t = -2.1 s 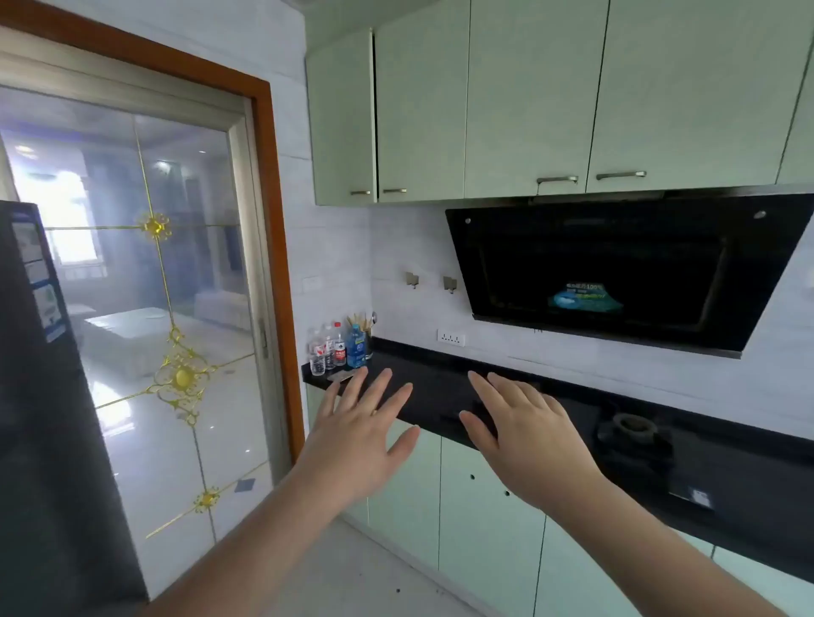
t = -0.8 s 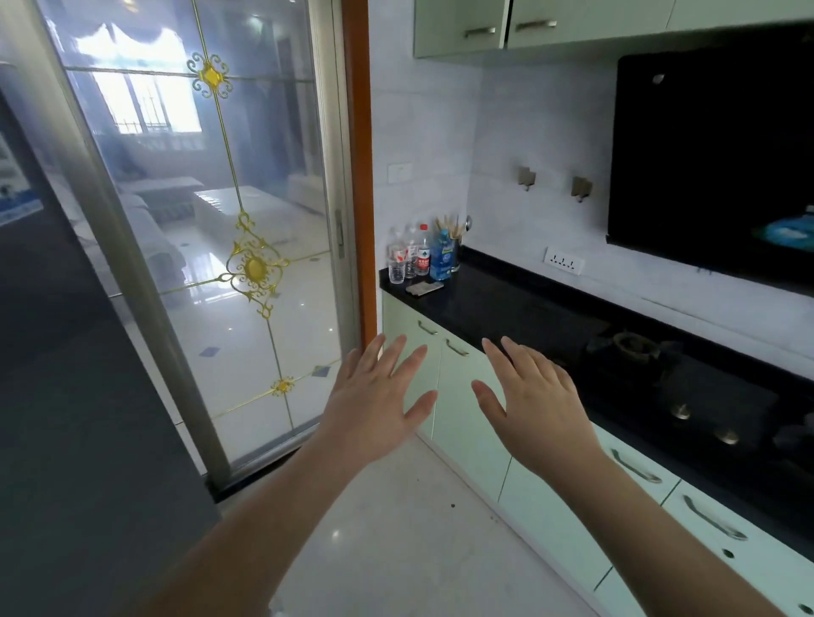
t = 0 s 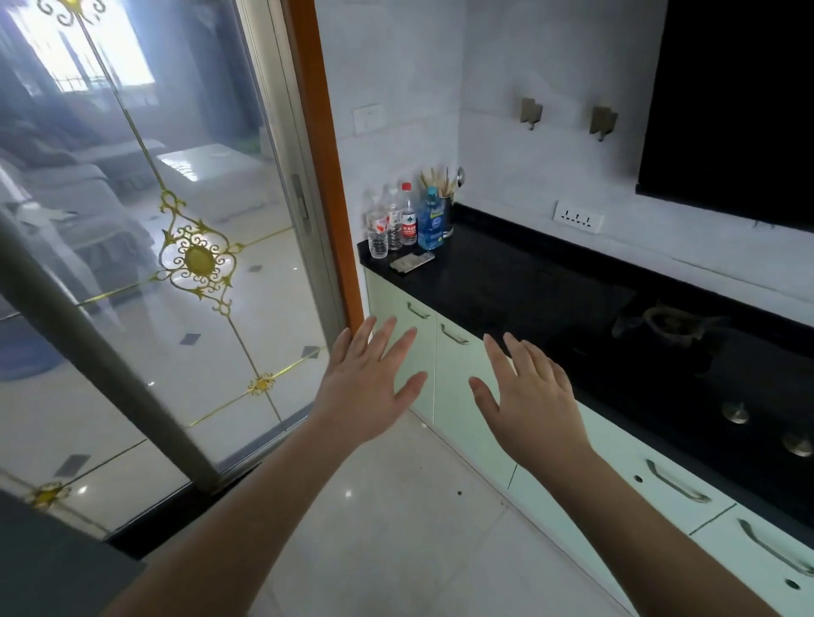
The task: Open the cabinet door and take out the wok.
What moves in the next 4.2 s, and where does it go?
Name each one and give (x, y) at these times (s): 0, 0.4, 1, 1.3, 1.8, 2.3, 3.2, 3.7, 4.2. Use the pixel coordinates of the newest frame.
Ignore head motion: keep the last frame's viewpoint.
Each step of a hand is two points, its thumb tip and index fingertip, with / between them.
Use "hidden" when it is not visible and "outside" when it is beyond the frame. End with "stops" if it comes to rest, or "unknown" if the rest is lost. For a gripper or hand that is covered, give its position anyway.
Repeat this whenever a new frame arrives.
pale green cabinet door: (402, 337) (402, 337) (402, 337) (402, 337) (402, 337) (402, 337) (402, 337) (401, 321) (393, 319)
pale green cabinet door: (468, 401) (468, 401) (468, 401) (468, 401) (468, 401) (468, 401) (468, 401) (486, 400) (483, 406)
left hand: (425, 367)/(414, 321) (431, 336)/(420, 297) (374, 291)/(372, 266) (379, 292)/(382, 268) (407, 294)/(411, 277) (408, 306)/(417, 295) (410, 317)/(421, 308) (407, 325)/(419, 316) (396, 329)/(399, 325)
right hand: (473, 375)/(489, 332) (464, 331)/(469, 305) (403, 296)/(420, 284) (396, 292)/(414, 279) (410, 297)/(426, 297) (413, 313)/(429, 305) (423, 329)/(443, 325) (429, 337)/(447, 333) (414, 351)/(435, 347)

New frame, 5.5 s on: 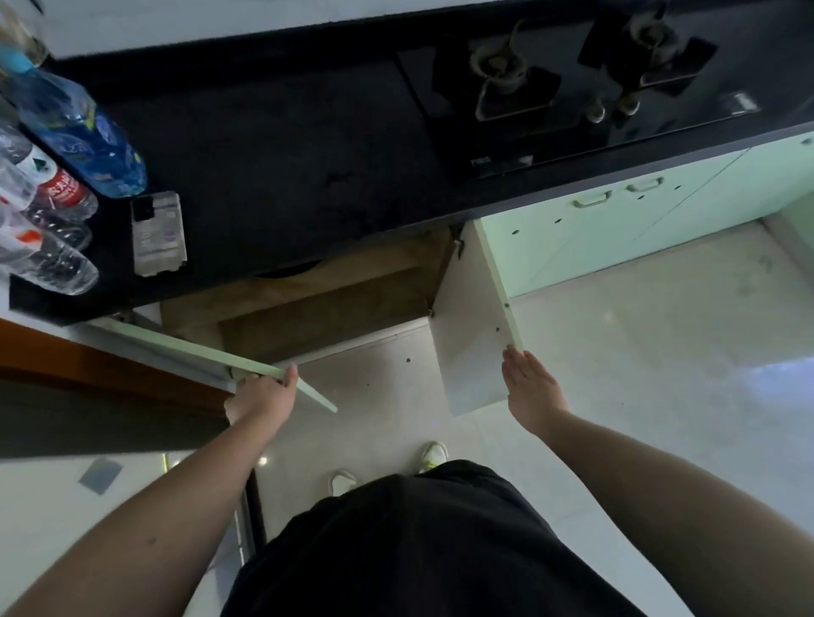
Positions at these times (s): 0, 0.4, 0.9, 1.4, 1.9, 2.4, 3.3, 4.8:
pale green cabinet door: (223, 364) (226, 373) (212, 392) (189, 406) (169, 411) (213, 375) stops
left hand: (293, 363)/(271, 403) (296, 367)/(285, 404) (253, 433)/(198, 434) (167, 518)/(153, 484) (110, 547)/(92, 512) (168, 465)/(158, 446) (316, 316)/(296, 285) (339, 283)/(330, 259)
right hand: (512, 385)/(506, 352) (504, 372)/(501, 357) (396, 383)/(387, 360) (279, 452)/(272, 417) (249, 458)/(241, 420) (288, 435)/(283, 393) (352, 323)/(360, 282) (351, 270)/(356, 247)

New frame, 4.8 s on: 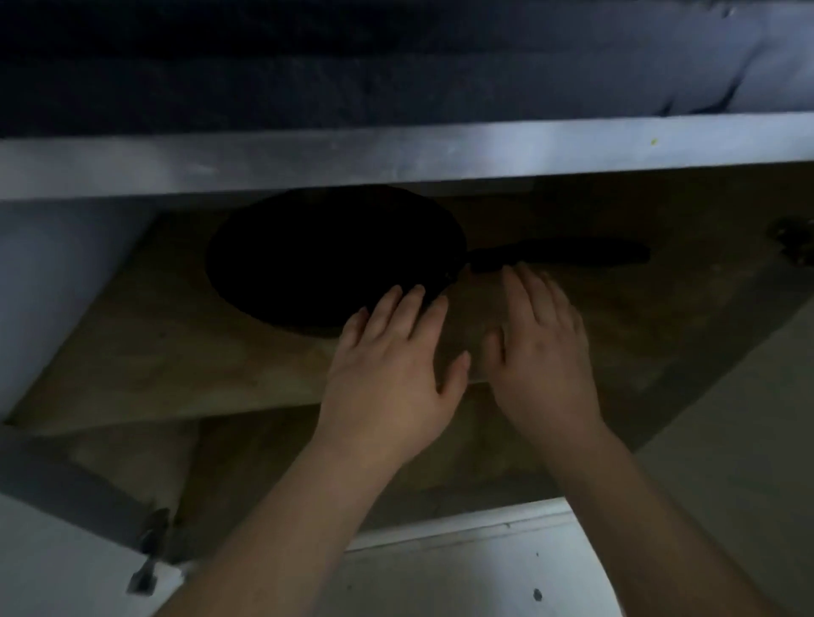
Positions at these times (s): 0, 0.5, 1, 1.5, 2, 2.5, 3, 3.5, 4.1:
black wok with long handle: (337, 257) (337, 257) (340, 272) (360, 276) (368, 285) (375, 303) (378, 273) (398, 334) hidden
left hand: (464, 351)/(442, 289) (488, 333)/(471, 272) (483, 345)/(467, 284) (420, 339)/(429, 359) (429, 371)/(460, 410) (434, 380)/(431, 406) (444, 431)/(416, 445) (495, 580)/(453, 610) unknown
right hand: (495, 325)/(509, 273) (520, 288)/(527, 240) (527, 280)/(528, 251) (432, 382)/(435, 386) (382, 445)/(383, 449) (367, 500)/(370, 517) (372, 566)/(388, 583) outside unknown

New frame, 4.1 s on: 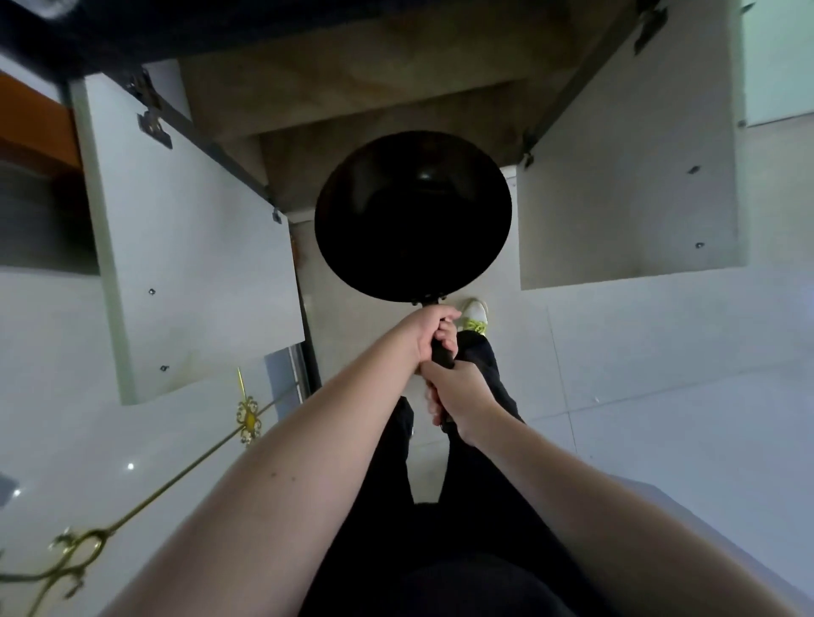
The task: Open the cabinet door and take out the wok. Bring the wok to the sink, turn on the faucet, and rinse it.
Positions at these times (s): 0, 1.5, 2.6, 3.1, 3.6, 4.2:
black wok with long handle: (413, 218) outside outside hidden hidden hidden
left hand: (459, 321)/(444, 321) outside outside outside outside outside
right hand: (423, 378)/(427, 385) outside outside outside outside outside

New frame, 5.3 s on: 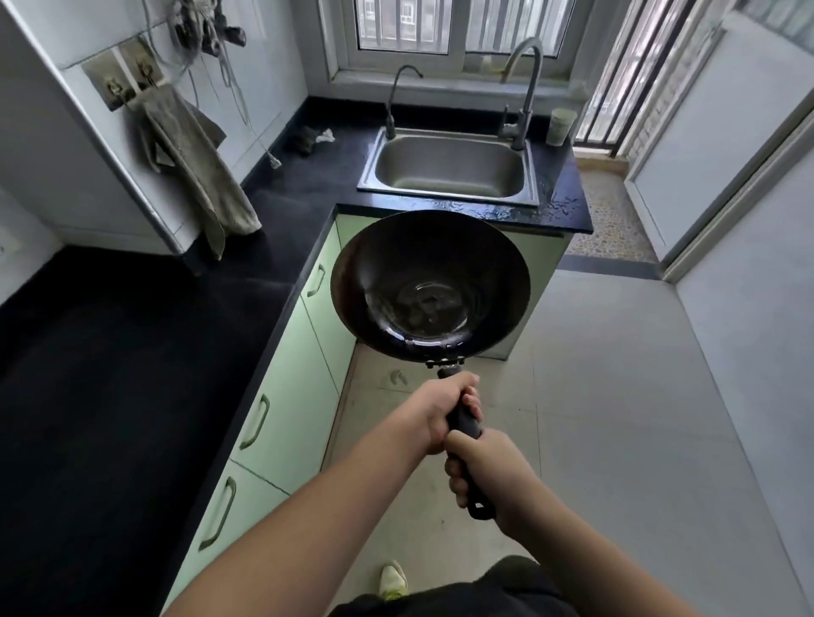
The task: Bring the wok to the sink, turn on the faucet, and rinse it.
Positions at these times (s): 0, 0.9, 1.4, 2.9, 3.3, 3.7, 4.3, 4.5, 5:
black wok with long handle: (430, 286) (487, 148) (458, 124) (470, 145) (466, 155) (464, 153) stops
left hand: (481, 385)/(469, 389) (510, 223)/(506, 218) (479, 187)/(472, 181) (476, 184)/(473, 170) (469, 183)/(471, 180) (463, 183)/(463, 182) (462, 182)/(461, 179) stops
right hand: (445, 447)/(447, 454) (493, 237)/(497, 237) (454, 187)/(458, 190) (459, 175)/(459, 173) (481, 163)/(488, 170) (507, 141)/(502, 144) (501, 120)/(497, 121) (503, 112)/(497, 109) (502, 110)/(499, 121)

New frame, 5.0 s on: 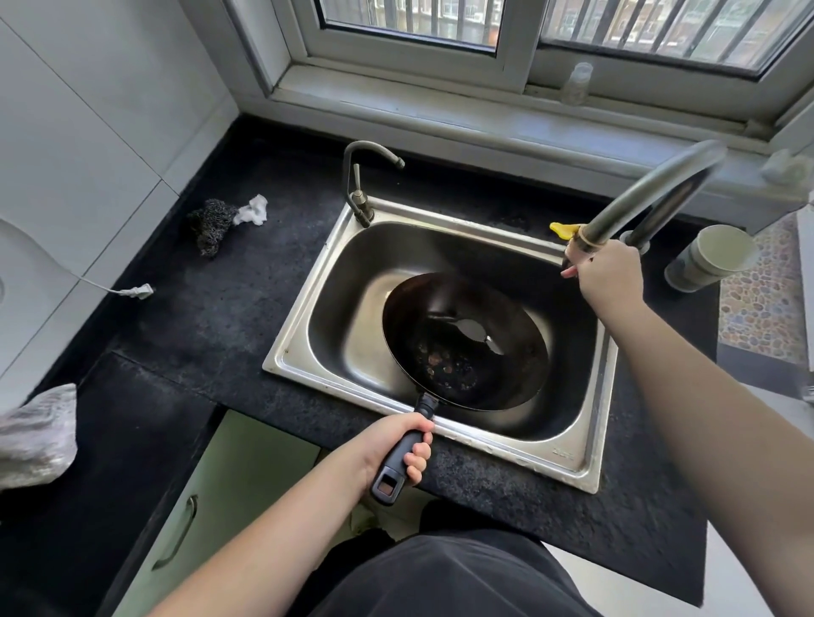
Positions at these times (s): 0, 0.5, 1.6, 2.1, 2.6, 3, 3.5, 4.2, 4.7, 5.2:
black wok with long handle: (466, 341) (466, 341) (458, 350) (446, 360) (447, 341) (446, 344) (428, 339) (426, 312) (416, 337) (407, 330)
left hand: (435, 431)/(428, 439) (434, 432)/(427, 440) (440, 439)/(434, 446) (422, 443)/(422, 441) (407, 465)/(401, 461) (397, 454)/(383, 456) (387, 475)/(357, 490) (382, 502)/(373, 499) (379, 477)/(371, 477) (359, 463)/(357, 463)
right hand: (578, 244)/(566, 262) (575, 252)/(559, 254) (432, 419)/(421, 455) (403, 394)/(393, 430) (377, 413)/(349, 427) (375, 400)/(354, 423) (369, 421)/(363, 443) (363, 430)/(353, 456) (363, 417)/(354, 441) (346, 410)/(331, 427)

